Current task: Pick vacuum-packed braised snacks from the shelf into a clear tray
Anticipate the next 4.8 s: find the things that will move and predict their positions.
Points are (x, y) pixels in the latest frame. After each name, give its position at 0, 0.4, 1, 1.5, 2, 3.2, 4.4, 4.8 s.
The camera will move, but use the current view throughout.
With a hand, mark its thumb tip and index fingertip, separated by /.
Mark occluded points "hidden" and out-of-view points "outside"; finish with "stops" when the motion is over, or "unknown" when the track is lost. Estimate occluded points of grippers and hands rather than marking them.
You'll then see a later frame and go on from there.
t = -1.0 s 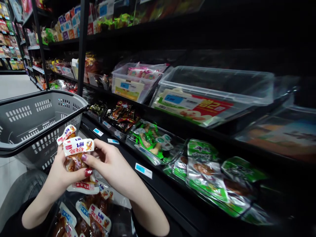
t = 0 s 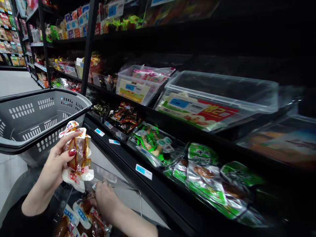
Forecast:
bunch of red-label vacuum-packed braised snacks: (78, 156) (69, 154) (76, 161) (80, 167) (85, 177) (84, 177) (87, 181) (90, 185)
blue-label vacuum-packed braised snack: (92, 201) (87, 201) (113, 153) (118, 156) hidden (119, 174) (120, 171) hidden
left hand: (76, 150)/(76, 134) (75, 149)/(72, 141) (86, 164)/(87, 155) (91, 165)/(90, 162) (102, 201)/(97, 173) (96, 178)/(95, 171) (103, 177)/(106, 171) (89, 190)/(101, 177)

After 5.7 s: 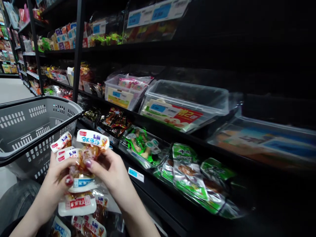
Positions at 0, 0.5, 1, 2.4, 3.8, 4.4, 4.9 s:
bunch of red-label vacuum-packed braised snacks: (72, 178) (64, 171) (55, 166) (64, 169) (55, 165) (66, 173) (67, 174)
blue-label vacuum-packed braised snack: (88, 160) (96, 160) (103, 159) (74, 151) (71, 154) (95, 152) (92, 159)
left hand: (77, 173)/(82, 161) (59, 172)/(50, 132) (33, 158)/(47, 139) (68, 180)/(60, 145) (52, 158)/(45, 148) (60, 172)/(54, 149) (60, 167)/(56, 142)
right hand: (84, 160)/(82, 147) (93, 150)/(91, 146) (101, 149)/(99, 146) (72, 180)/(72, 182) (109, 151)/(110, 140) (78, 167)/(86, 144) (77, 174)/(84, 147)

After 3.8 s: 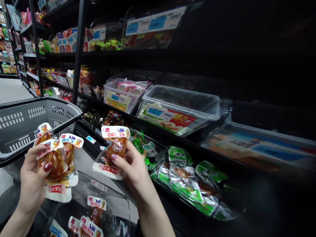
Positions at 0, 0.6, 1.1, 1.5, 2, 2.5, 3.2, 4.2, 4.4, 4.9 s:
bunch of red-label vacuum-packed braised snacks: (54, 166) (65, 173) (66, 175) (63, 176) (58, 177) (62, 194) (67, 181) (66, 177) (67, 179) (38, 157)
blue-label vacuum-packed braised snack: (70, 155) (94, 153) (91, 160) (85, 166) (99, 160) (86, 170) (72, 156) (71, 153) (71, 153) (55, 158)
left hand: (52, 158)/(45, 148) (60, 173)/(54, 150) (60, 168)/(55, 143) (62, 166)/(45, 139) (53, 159)/(62, 149) (56, 176)/(62, 165) (60, 176)/(61, 157) (46, 159)/(51, 148) (48, 152)/(57, 149) (24, 146)/(39, 139)
right hand: (108, 152)/(109, 142) (78, 167)/(85, 145) (77, 175)/(83, 149) (76, 169)/(84, 150) (94, 161)/(102, 145) (78, 172)/(84, 153) (59, 197)/(75, 187) (68, 185)/(75, 183) (67, 181)/(74, 180) (113, 151)/(98, 152)

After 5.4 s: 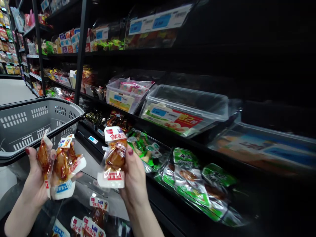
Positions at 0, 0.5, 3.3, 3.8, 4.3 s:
bunch of red-label vacuum-packed braised snacks: (47, 161) (53, 177) hidden (58, 157) (37, 169)
blue-label vacuum-packed braised snack: (64, 166) (72, 181) (96, 173) (125, 159) (120, 158)
left hand: (33, 150)/(47, 143) (36, 168)/(59, 179) unknown
right hand: (125, 145)/(112, 141) (93, 153)/(93, 155) (87, 165)/(86, 155) (118, 147)/(114, 137) (113, 148)/(107, 139)

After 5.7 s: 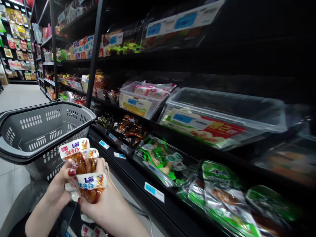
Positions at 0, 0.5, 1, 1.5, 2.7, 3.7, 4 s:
bunch of red-label vacuum-packed braised snacks: (79, 163) (80, 161) (75, 162) (72, 170) (78, 181) (97, 185) (86, 185)
blue-label vacuum-packed braised snack: hidden (100, 193) (104, 193) (142, 171) (105, 186) (104, 178) (104, 176)
left hand: (79, 171)/(81, 159) (88, 172)/(87, 163) (87, 167)/(90, 161) (72, 161)/(74, 151) (83, 176)/(83, 166) unknown

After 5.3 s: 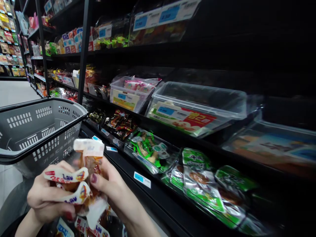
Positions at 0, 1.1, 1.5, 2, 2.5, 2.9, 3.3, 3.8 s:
bunch of red-label vacuum-packed braised snacks: (68, 186) (62, 166) (62, 162) (64, 159) (65, 163) (69, 168) (69, 163) (75, 165)
blue-label vacuum-packed braised snack: (92, 172) (93, 190) (81, 182) (74, 201) (109, 160) (91, 166) (84, 168) (86, 175)
left hand: (73, 213)/(76, 202) (56, 150)/(60, 151) (68, 148)/(72, 153) (65, 155)/(73, 149) (56, 158)/(68, 151) (61, 154)/(69, 145) (69, 161)/(77, 152) (77, 173)/(85, 152)
right hand: (87, 175)/(84, 155) (90, 212)/(76, 178) (80, 183)/(79, 165) (62, 216)/(65, 181) (93, 156)/(102, 146) (86, 161)/(89, 146) (66, 184)/(82, 148) (65, 200)/(75, 149)

